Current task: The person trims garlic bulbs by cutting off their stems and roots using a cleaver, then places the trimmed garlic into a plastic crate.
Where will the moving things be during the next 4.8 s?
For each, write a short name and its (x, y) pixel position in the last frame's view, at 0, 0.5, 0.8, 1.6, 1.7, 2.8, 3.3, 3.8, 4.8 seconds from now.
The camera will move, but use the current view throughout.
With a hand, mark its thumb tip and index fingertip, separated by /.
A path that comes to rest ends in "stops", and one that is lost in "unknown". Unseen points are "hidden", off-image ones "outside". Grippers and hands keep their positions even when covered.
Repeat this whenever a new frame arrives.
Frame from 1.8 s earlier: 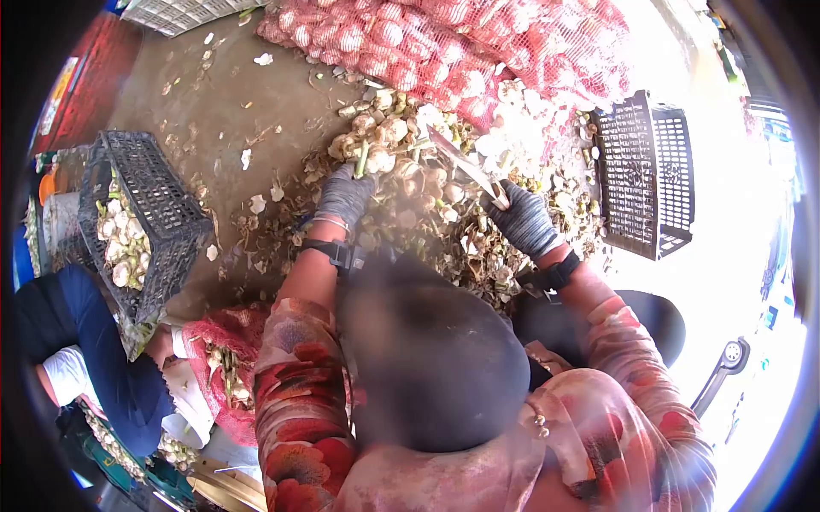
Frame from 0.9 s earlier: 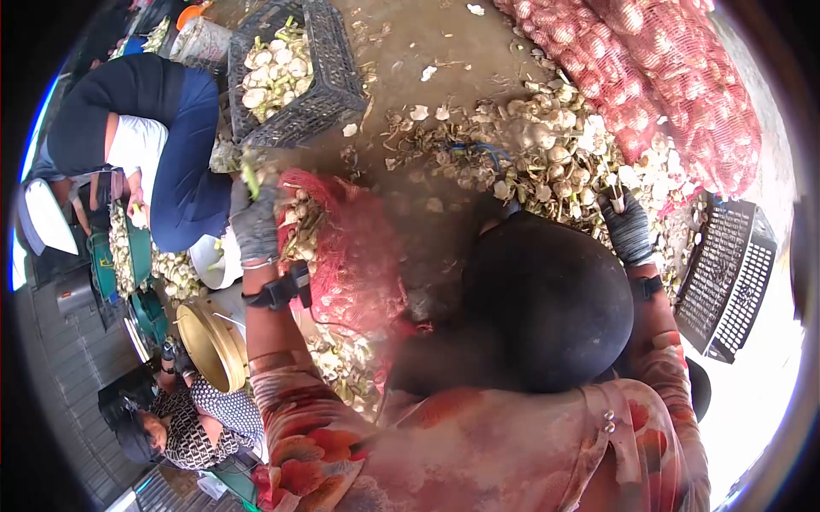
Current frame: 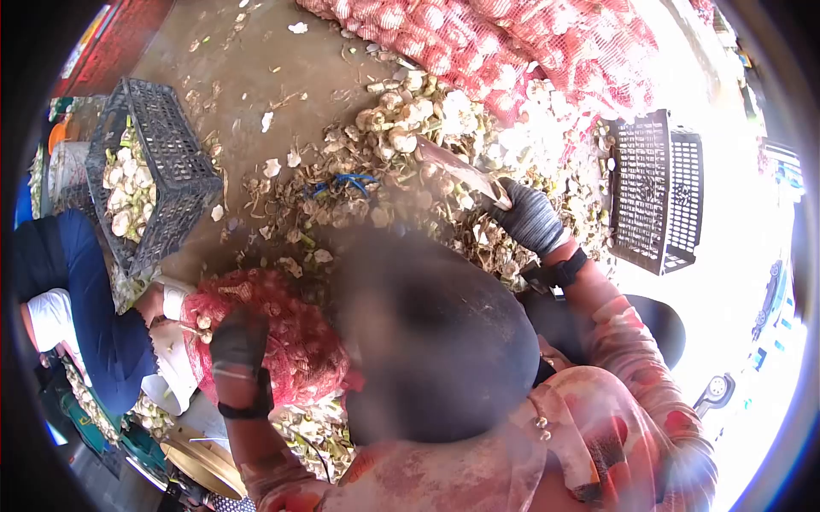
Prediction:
steel cleaver: (459, 169) (508, 169) (490, 186) (460, 162) (446, 160) (391, 171) (412, 194) (493, 138) (446, 74)
garlic bulb: hidden hidden hidden (404, 125) (403, 134) (392, 146) (401, 172) (109, 188) hidden
left hand: (269, 316)/(254, 299) (387, 199)/(386, 185) (298, 259)/(285, 241) (421, 142)/(414, 128) (424, 153)/(417, 144) (392, 183)/(395, 163) (403, 208)/(404, 183) (119, 173)/(138, 149) (423, 164)/(406, 125)
right hand: (485, 201)/(496, 191) (501, 197)/(506, 195) (485, 203)/(489, 197) (486, 189)/(494, 176) (478, 184)/(485, 169) (455, 190)/(458, 171) (473, 205)/(468, 185) (515, 176)/(527, 172) (431, 145)/(444, 151)

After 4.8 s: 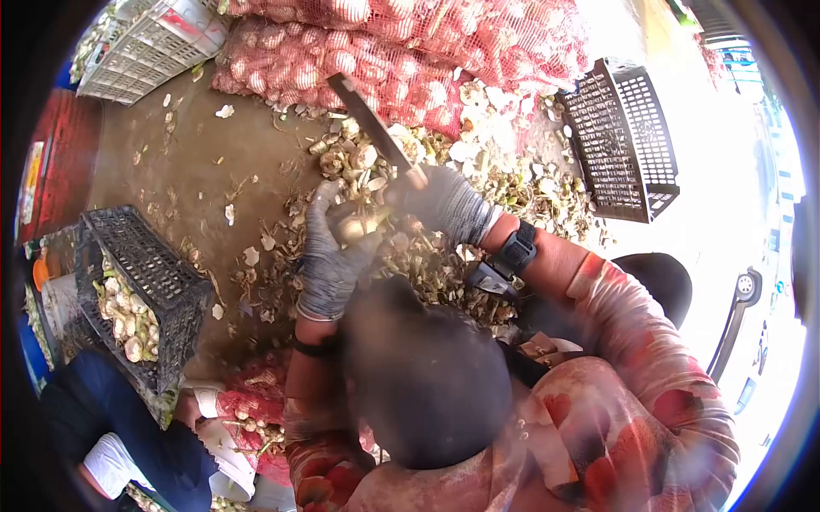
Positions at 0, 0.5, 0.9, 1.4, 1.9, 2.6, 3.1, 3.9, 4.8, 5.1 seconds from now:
steel cleaver: (373, 125) (354, 227) (381, 250) (450, 168) (362, 200) (385, 125) (362, 236) (454, 149) (436, 175) (495, 165)
garlic bulb: (351, 229) (352, 203) (369, 222) hidden hidden hidden hidden hidden hidden hidden
garlic bulb: hidden hidden hidden hidden (328, 194) (351, 188) (357, 203) (126, 316) hidden hidden
bunch of small garlic bulbs: hidden hidden hidden hidden hidden hidden hidden hidden (350, 218) (322, 211)
left hand: (382, 229)/(354, 194) (363, 235)/(358, 216) (381, 256)/(367, 227) (265, 197)/(257, 174) (343, 188)/(339, 178) (362, 203)/(374, 197) (364, 246)/(362, 225) (142, 315)/(146, 271) (358, 234)/(346, 222) (336, 226)/(330, 220)
right hand: (384, 204)/(399, 200) (418, 221)/(416, 206) (444, 223)/(435, 213) (469, 190)/(479, 182) (426, 208)/(428, 194) (385, 200)/(394, 204) (438, 220)/(426, 209) (484, 185)/(492, 179) (476, 197)/(483, 183) (530, 193)/(537, 176)

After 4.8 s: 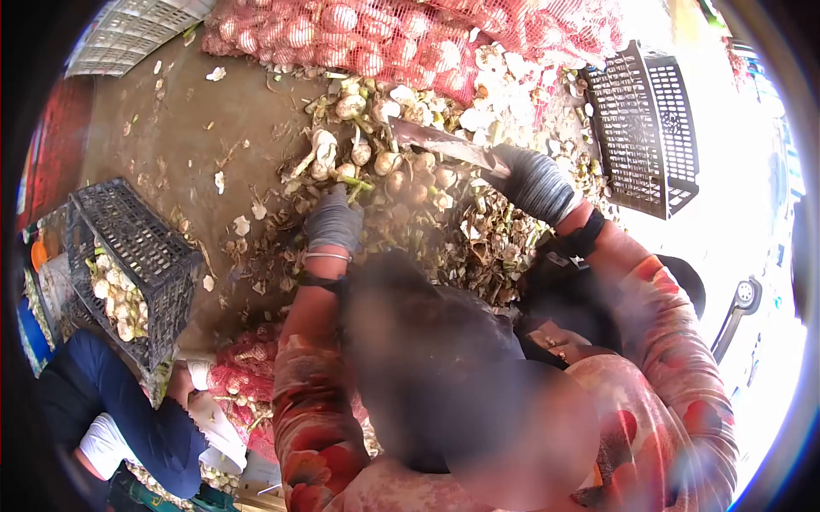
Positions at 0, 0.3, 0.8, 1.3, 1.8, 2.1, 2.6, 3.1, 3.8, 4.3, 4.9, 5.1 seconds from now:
steel cleaver: (443, 145) (512, 141) (472, 156) (468, 168) (482, 155) (492, 148) (457, 144) (449, 130) (405, 143) (395, 82) (379, 104) (376, 86)
bunch of small garlic bulbs: (346, 187) (315, 179) (354, 143) (219, 395) hidden hidden hidden hidden hidden hidden hidden hidden
garlic bulb: hidden hidden hidden hidden hidden hidden hidden (321, 103) (323, 156) (348, 162) (363, 203) (356, 198)
left hand: (354, 205)/(342, 190) (329, 196)/(324, 188) (372, 143)/(356, 145) (202, 407)/(201, 382) (225, 345)/(211, 331) (343, 124)/(330, 106) (357, 81)/(356, 81) (331, 96)/(318, 89) (339, 156)/(333, 155) (355, 192)/(356, 164) (346, 171)/(358, 149) (349, 194)/(365, 149)
right hand: (488, 173)/(496, 158) (551, 177)/(559, 159) (533, 189)/(542, 168) (515, 199)/(521, 182) (531, 192)/(540, 175) (536, 183)/(544, 166) (505, 169)/(512, 155) (488, 156)/(497, 144) (450, 178)/(456, 167) (390, 181)/(387, 174) (368, 187)/(376, 177) (355, 167)/(362, 162)

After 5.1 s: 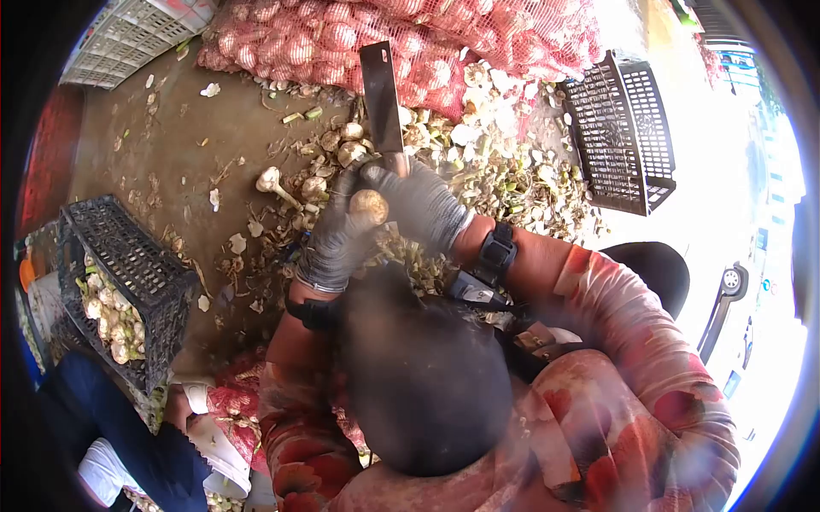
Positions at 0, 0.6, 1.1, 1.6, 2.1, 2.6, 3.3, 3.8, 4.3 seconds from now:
steel cleaver: (382, 102) (355, 234) (436, 156) (382, 173) (342, 227) (389, 127) (425, 151) (389, 200) (385, 162)
garlic bulb: (368, 207) (359, 197) (119, 335) hidden hidden hidden hidden hidden hidden
long-stemmed garlic bulb: (269, 180) (269, 180) (269, 180) (269, 176) (332, 192) (377, 197) (195, 252) hidden hidden
garlic bulb: (314, 189) (314, 189) (314, 189) (314, 189) (314, 189) (314, 189) (314, 189) (314, 184) (370, 231)
left hand: (363, 204)/(373, 162) (368, 229)/(366, 203) (117, 348)/(117, 304) (282, 168)/(268, 175) (345, 228)/(340, 205) (400, 207)/(369, 165) (171, 249)/(169, 221) (329, 189)/(322, 173) (386, 215)/(381, 203)
right hand: (364, 179)/(367, 175) (428, 221)/(413, 211) (477, 179)/(487, 176) (428, 186)/(440, 178) (422, 210)/(404, 193) (412, 188)/(406, 183) (458, 182)/(467, 180) (437, 214)/(441, 202) (415, 208)/(424, 185)

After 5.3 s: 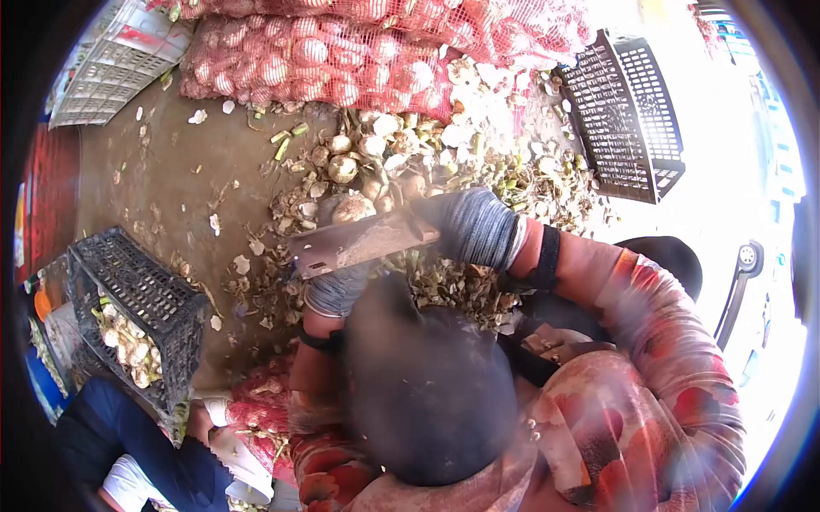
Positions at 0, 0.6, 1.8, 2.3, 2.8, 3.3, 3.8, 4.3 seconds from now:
steel cleaver: (360, 242) (437, 146) (416, 167) (369, 132) (366, 235) (434, 153) (386, 191) (358, 243)
garlic bulb: (354, 211) (129, 353) hidden hidden hidden hidden hidden hidden
garlic bulb: (342, 168) (342, 168) (360, 199) (348, 200) (352, 204) hidden hidden hidden
garlic bulb: hidden hidden hidden hidden hidden (340, 190) (334, 208) (351, 212)
left hand: (375, 254)/(369, 225) (138, 343)/(130, 309) (369, 217)/(358, 200) (359, 203)/(348, 176) (370, 245)/(365, 222) (155, 296)/(152, 267) (360, 205)/(343, 195) (361, 248)/(359, 229)
right hand: (436, 237)/(422, 216) (463, 183)/(474, 165) (434, 209)/(441, 182) (377, 207)/(391, 201) (442, 221)/(428, 211) (471, 188)/(480, 177) (437, 207)/(441, 191) (433, 237)/(419, 224)

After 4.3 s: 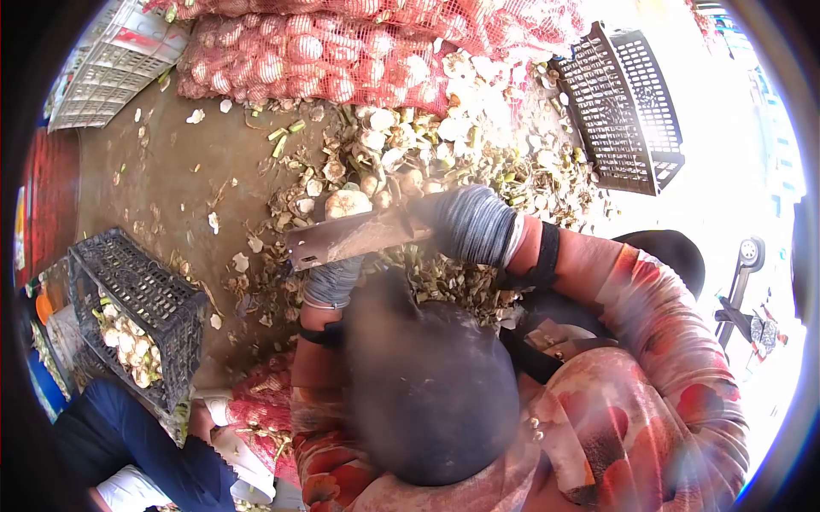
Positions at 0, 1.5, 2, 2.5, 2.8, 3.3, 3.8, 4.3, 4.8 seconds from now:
steel cleaver: (355, 237) (414, 150) (384, 219) (352, 239) (382, 189) (356, 149) (349, 238) (407, 174) (360, 263)
garlic bulb: (347, 206) (119, 351) hidden hidden hidden hidden hidden hidden hidden
garlic bulb: (323, 210) (323, 210) (322, 222) (338, 232) (341, 233) (334, 201) (349, 205) (344, 238) (347, 228)
left hand: (359, 242)/(356, 223) (147, 327)/(150, 289) (335, 224)/(331, 217) (333, 238)/(334, 229) (355, 231)/(351, 220) (349, 211)/(341, 186) (369, 245)/(366, 218) (376, 242)/(346, 207) (369, 267)/(350, 233)
right hand: (429, 229)/(416, 216) (443, 185)/(451, 176) (433, 228)/(438, 216) (406, 248)/(406, 232) (417, 227)/(419, 210) (376, 207)/(388, 200) (428, 227)/(416, 216) (452, 188)/(451, 182) (440, 243)/(421, 229)

